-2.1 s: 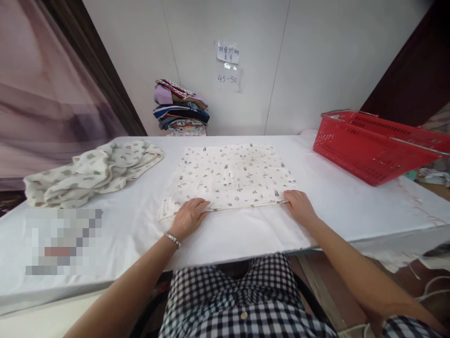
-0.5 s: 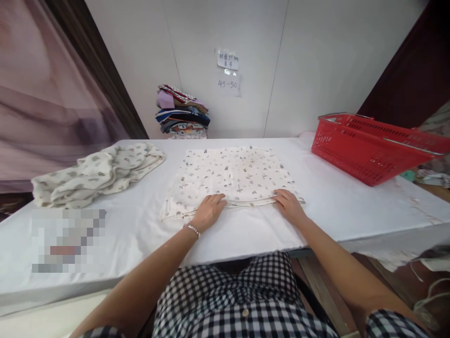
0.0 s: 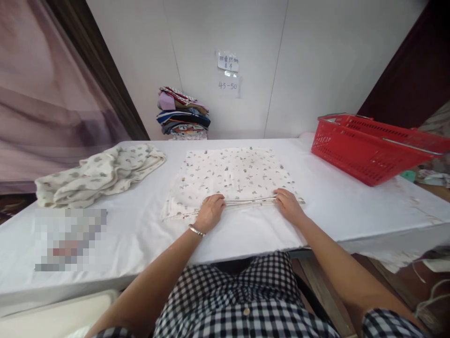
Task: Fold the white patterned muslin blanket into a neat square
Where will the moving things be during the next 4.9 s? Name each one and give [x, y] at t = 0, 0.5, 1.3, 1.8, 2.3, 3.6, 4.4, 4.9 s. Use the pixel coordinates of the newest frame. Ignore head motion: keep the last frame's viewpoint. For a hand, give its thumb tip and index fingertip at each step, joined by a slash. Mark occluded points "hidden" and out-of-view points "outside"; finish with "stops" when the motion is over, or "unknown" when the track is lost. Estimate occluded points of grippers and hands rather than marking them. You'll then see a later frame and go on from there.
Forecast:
white patterned muslin blanket: [233, 176] [234, 176] [234, 178] [234, 177] [233, 177] [230, 178] [226, 178] [225, 179]
left hand: [224, 204]/[226, 206] [222, 201]/[224, 203] [234, 208]/[236, 204] [238, 202]/[239, 204] [243, 207]/[244, 205] [255, 206]/[255, 206] [268, 202]/[269, 203] [281, 202]/[281, 205]
right hand: [277, 200]/[273, 200] [261, 204]/[258, 202] [256, 201]/[254, 204] [254, 203]/[252, 203] [253, 199]/[250, 201] [256, 192]/[253, 185] [270, 185]/[269, 180] [274, 185]/[273, 179]

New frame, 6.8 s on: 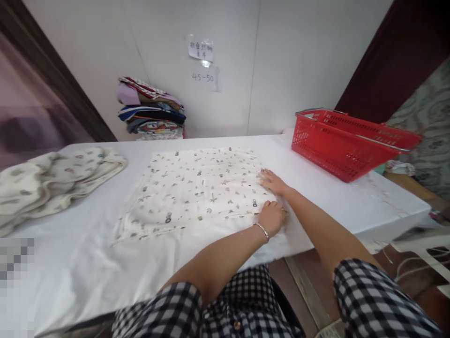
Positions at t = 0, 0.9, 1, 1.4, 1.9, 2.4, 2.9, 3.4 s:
white patterned muslin blanket: [201, 186] [205, 186] [204, 189] [211, 189] [212, 189] [210, 192] [200, 191] [200, 189]
left hand: [284, 214]/[282, 218] [209, 223]/[213, 219] [204, 225]/[208, 218] [166, 238]/[165, 221] [124, 231]/[118, 230] [115, 237]/[115, 230] [118, 230]/[113, 218] [147, 216]/[135, 207]
right hand: [261, 180]/[262, 173] [272, 216]/[267, 214] [271, 217]/[266, 214] [254, 225]/[250, 210] [255, 225]/[251, 210] [253, 226]/[249, 211] [252, 209]/[253, 201] unknown

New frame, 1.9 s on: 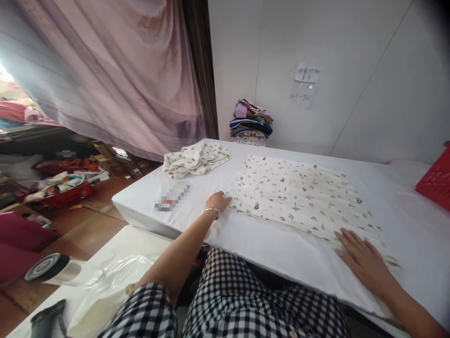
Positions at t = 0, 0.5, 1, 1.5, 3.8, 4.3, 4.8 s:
white patterned muslin blanket: [299, 194] [295, 196] [285, 191] [284, 191] [280, 206] [280, 191] [279, 196]
left hand: [229, 198]/[223, 196] [223, 199]/[223, 195] [225, 196]/[223, 187] [243, 195]/[235, 185] unknown
right hand: [339, 253]/[335, 235] [336, 252]/[332, 234] [341, 234]/[339, 226] unknown

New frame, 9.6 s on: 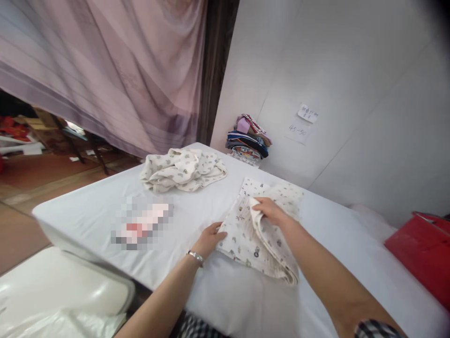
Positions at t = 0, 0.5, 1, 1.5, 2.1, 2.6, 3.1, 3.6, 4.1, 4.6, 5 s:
white patterned muslin blanket: [266, 228] [260, 220] [260, 222] [260, 220] [269, 228] [323, 273] [323, 260] [322, 259] [320, 259] [302, 244] [282, 236]
left hand: [229, 234]/[227, 225] [227, 236]/[229, 227] [224, 228]/[227, 233] [226, 236]/[225, 226] [243, 253]/[247, 244] [341, 321]/[336, 326] [262, 210]/[255, 210] [261, 218]/[257, 215] [256, 222]/[252, 214] [249, 206]/[247, 203] [231, 204]/[228, 201]
right hand: [255, 211]/[251, 207] [233, 231]/[224, 222] [227, 244]/[224, 222] [259, 257]/[256, 244] [313, 260]/[311, 246] [375, 274]/[370, 267] [294, 267]/[289, 260] [311, 276]/[305, 279] [302, 279]/[295, 280] [318, 319]/[317, 290] [328, 325]/[318, 297]

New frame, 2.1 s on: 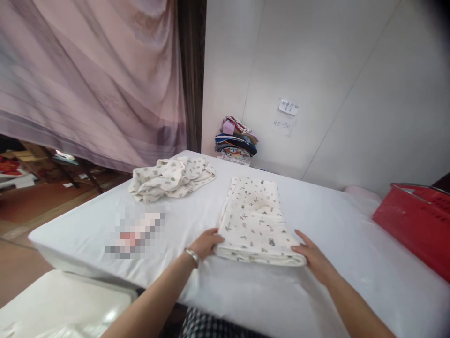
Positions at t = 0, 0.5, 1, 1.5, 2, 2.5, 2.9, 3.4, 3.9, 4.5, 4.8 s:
white patterned muslin blanket: [256, 220] [310, 252] [308, 241] [306, 240] [305, 240] [289, 229] [271, 225] [265, 224] stops
left hand: [231, 245]/[235, 237] [322, 290]/[318, 295] [250, 205]/[245, 206] [250, 212]/[247, 210] [246, 216]/[242, 210] [238, 203]/[236, 200] [221, 204]/[218, 201] [215, 209]/[210, 207] unknown
right hand: [298, 242]/[297, 230] [357, 246]/[354, 241] [282, 252]/[279, 246] [296, 256]/[293, 260] [290, 261]/[285, 263] [307, 294]/[304, 268] [316, 297]/[305, 274] [322, 302]/[314, 276] [321, 274]/[316, 283] [327, 280]/[320, 284] [317, 278]/[321, 288]

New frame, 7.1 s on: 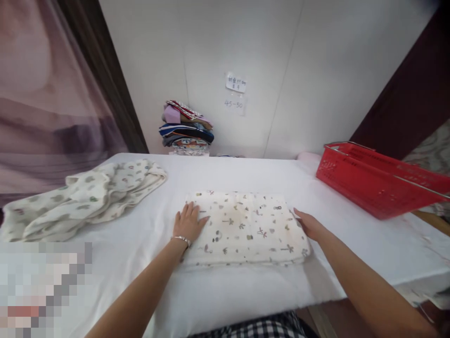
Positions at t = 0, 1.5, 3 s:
left hand: [205, 217]/[198, 208] [190, 197]/[186, 195] [176, 261]/[174, 270]
right hand: [291, 210]/[285, 217] [276, 191]/[279, 189] [257, 250]/[251, 235]

